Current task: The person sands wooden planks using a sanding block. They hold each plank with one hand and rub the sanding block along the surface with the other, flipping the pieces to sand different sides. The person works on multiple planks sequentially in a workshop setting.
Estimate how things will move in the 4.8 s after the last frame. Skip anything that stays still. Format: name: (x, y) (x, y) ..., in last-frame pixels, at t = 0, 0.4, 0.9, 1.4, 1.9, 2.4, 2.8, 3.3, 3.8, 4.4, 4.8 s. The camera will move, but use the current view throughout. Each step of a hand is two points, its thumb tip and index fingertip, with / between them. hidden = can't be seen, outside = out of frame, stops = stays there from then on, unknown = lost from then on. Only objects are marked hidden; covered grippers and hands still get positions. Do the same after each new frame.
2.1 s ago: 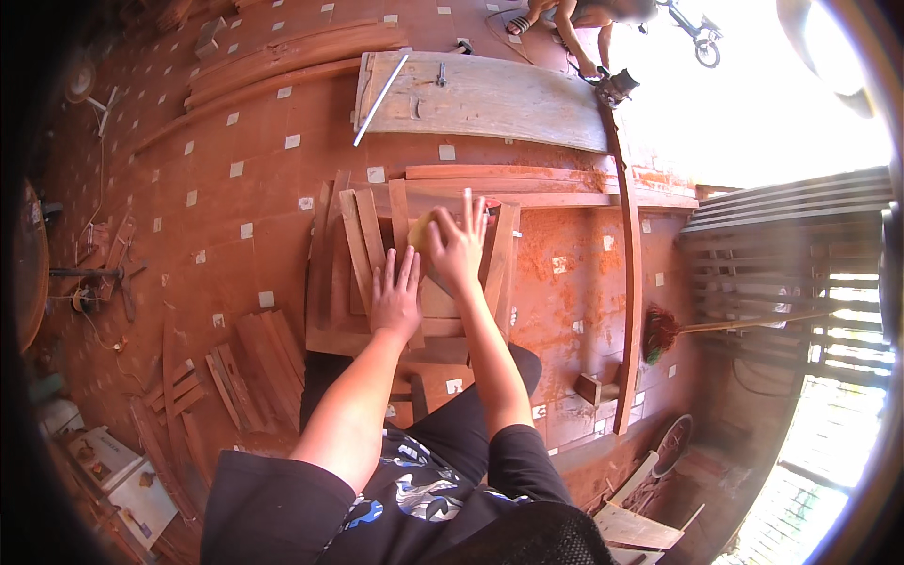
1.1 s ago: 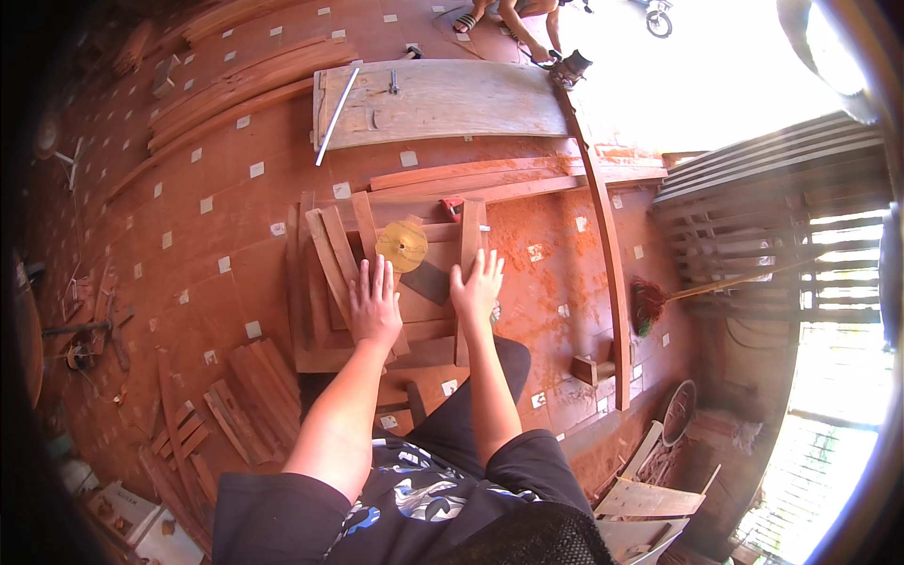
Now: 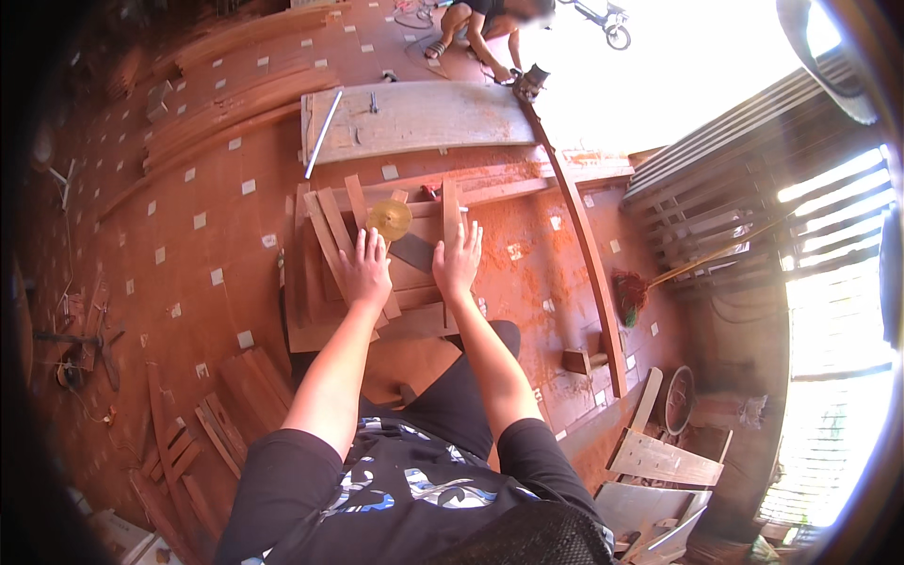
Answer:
short curved wooden plank: (380, 240) (377, 237) (375, 258) stops
left hand: (387, 258)/(378, 234) (385, 260)/(374, 233) (365, 302)/(340, 280) (357, 279)/(326, 259) (356, 277)/(330, 258) (358, 277)/(334, 260) stops
right hand: (438, 242)/(459, 222) (373, 226)/(379, 203) (376, 213)/(388, 196) (383, 216)/(401, 194) (357, 263)/(363, 236) (362, 249)/(370, 229) (384, 227)/(394, 211) (377, 240)/(387, 225) (365, 252)/(373, 234) (355, 264)/(362, 246) (353, 263)/(360, 245)

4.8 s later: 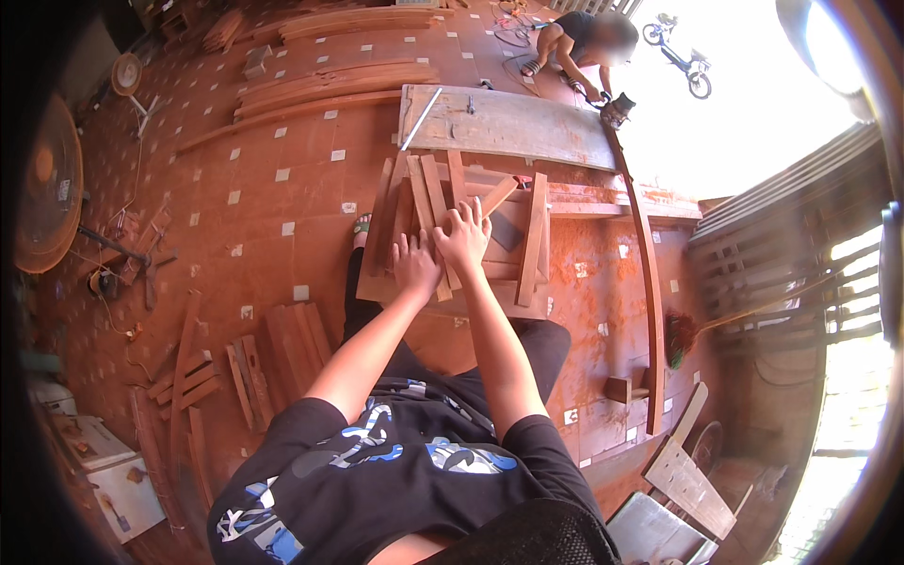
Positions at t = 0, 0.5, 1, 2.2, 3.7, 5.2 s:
round yellow sanding disc: hidden (456, 222) (461, 227) hidden (456, 250) (463, 232)
short curved wooden plank: (463, 226) (469, 221) (473, 224) (451, 249) (438, 256) (440, 251)
left hand: (439, 245)/(421, 230) (434, 243)/(425, 231) (437, 250)/(431, 242) (420, 284)/(409, 262) (420, 283)/(405, 266) (441, 355)/(427, 353)
right hand: (438, 228)/(448, 215) (440, 228)/(449, 214) (445, 230)/(454, 217) (431, 244)/(441, 223) (443, 261)/(441, 242) (468, 235)/(475, 229)

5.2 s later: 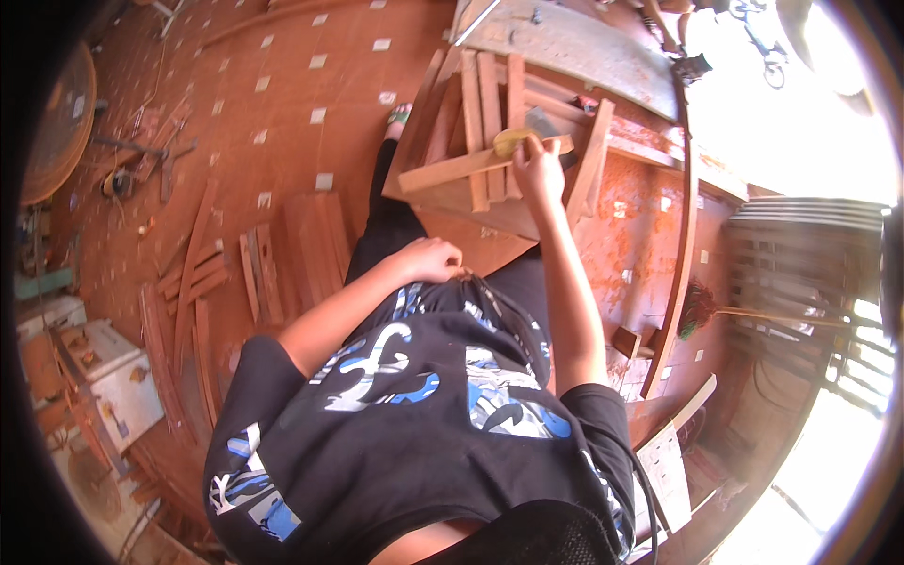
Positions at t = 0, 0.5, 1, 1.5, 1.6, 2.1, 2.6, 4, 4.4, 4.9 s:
round yellow sanding disc: (514, 143) (514, 151) (510, 165) (493, 167) (494, 165) (506, 173) (536, 161) (518, 151) (539, 141) (490, 148)
left hand: (466, 270)/(451, 265) (485, 273)/(468, 279) (465, 225)/(454, 235) (431, 187)/(437, 196) (415, 172)/(424, 176) (430, 221)/(429, 223) (375, 306)/(365, 310) (363, 285)/(370, 274) (362, 282)/(369, 271) (443, 185)/(413, 164)
right hand: (519, 147)/(528, 142) (492, 160)/(527, 146) (509, 184)/(514, 148) (490, 186)/(495, 153) (498, 189)/(496, 154) (521, 192)/(504, 160) (538, 177)/(532, 149) (521, 186)/(514, 152) (539, 172)/(533, 139) (493, 182)/(492, 148)

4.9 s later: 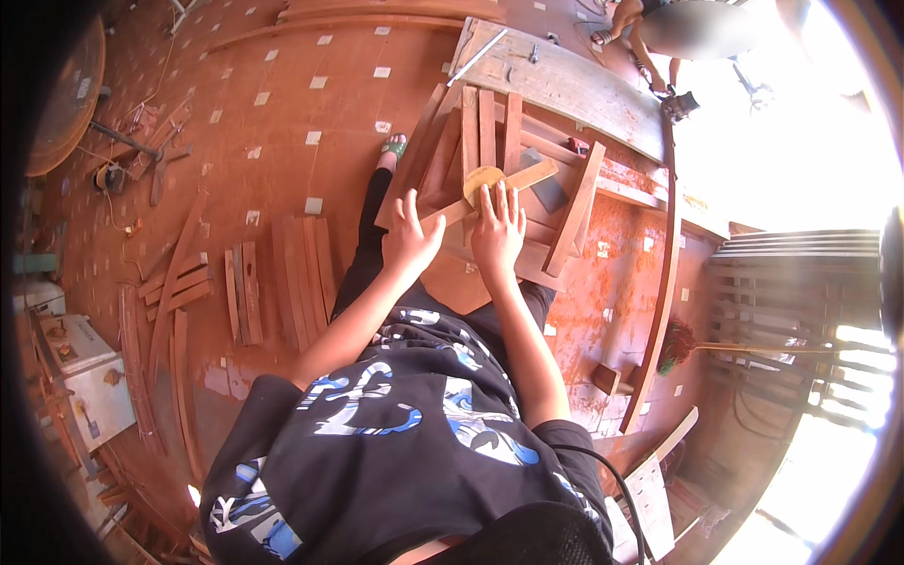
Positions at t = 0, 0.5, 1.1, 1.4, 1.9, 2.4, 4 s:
round yellow sanding disc: (484, 186) (469, 195) (524, 212) (508, 206) (454, 218) (473, 221) (497, 217)
left hand: (436, 221)/(408, 198) (427, 231)/(429, 225) (427, 223)/(434, 241) (426, 220)/(438, 242) (427, 226)/(426, 225) (429, 236)/(423, 220) (406, 218)/(418, 223)
right hand: (485, 221)/(486, 187) (483, 219)/(472, 194) (522, 236)/(527, 216) (511, 233)/(516, 211) (467, 244)/(451, 221) (480, 241)/(476, 215) (501, 241)/(495, 217)

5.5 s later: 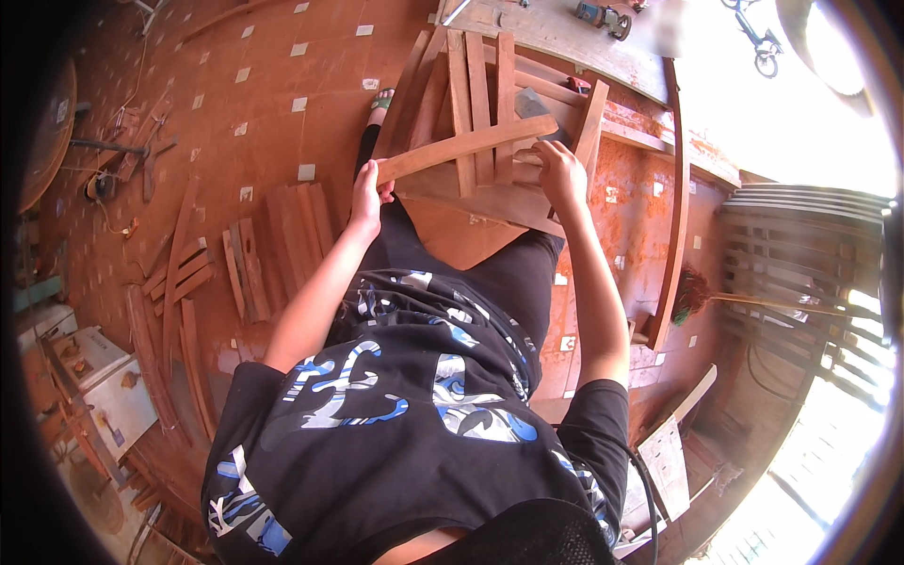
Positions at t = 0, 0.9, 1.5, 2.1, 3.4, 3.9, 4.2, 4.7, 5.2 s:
round yellow sanding disc: (533, 150) (535, 143) (505, 127) (434, 149) (425, 165) stops
left hand: (371, 159)/(388, 161) (370, 157)/(387, 161) (373, 164)/(389, 166) (382, 157)/(393, 174) (402, 164)/(395, 175) stops
right hand: (545, 157)/(536, 147) (545, 159)/(539, 147) (519, 154)/(510, 130) (450, 180)/(439, 156) (527, 181)/(534, 168) stops

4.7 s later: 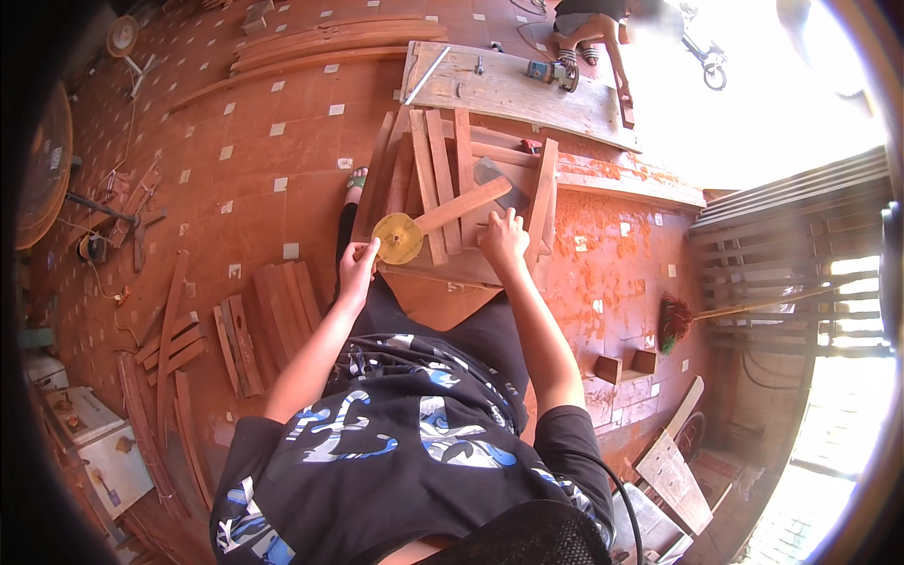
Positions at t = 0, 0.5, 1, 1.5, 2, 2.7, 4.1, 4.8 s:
round yellow sanding disc: (397, 239) (397, 237) (397, 239) (410, 226) (384, 243) (387, 243) (400, 239) (428, 229)
left hand: (376, 238)/(373, 250) (376, 238)/(372, 249) (377, 239)/(372, 251) (366, 236)/(372, 255) (358, 232)/(378, 242) (366, 240)/(383, 248) stops
right hand: (487, 237)/(494, 223) (490, 238)/(494, 230) (489, 217)/(497, 206) (420, 246)/(408, 215) (395, 265)/(379, 238) (402, 262)/(382, 237) (414, 260)/(399, 238) (444, 254)/(428, 231)

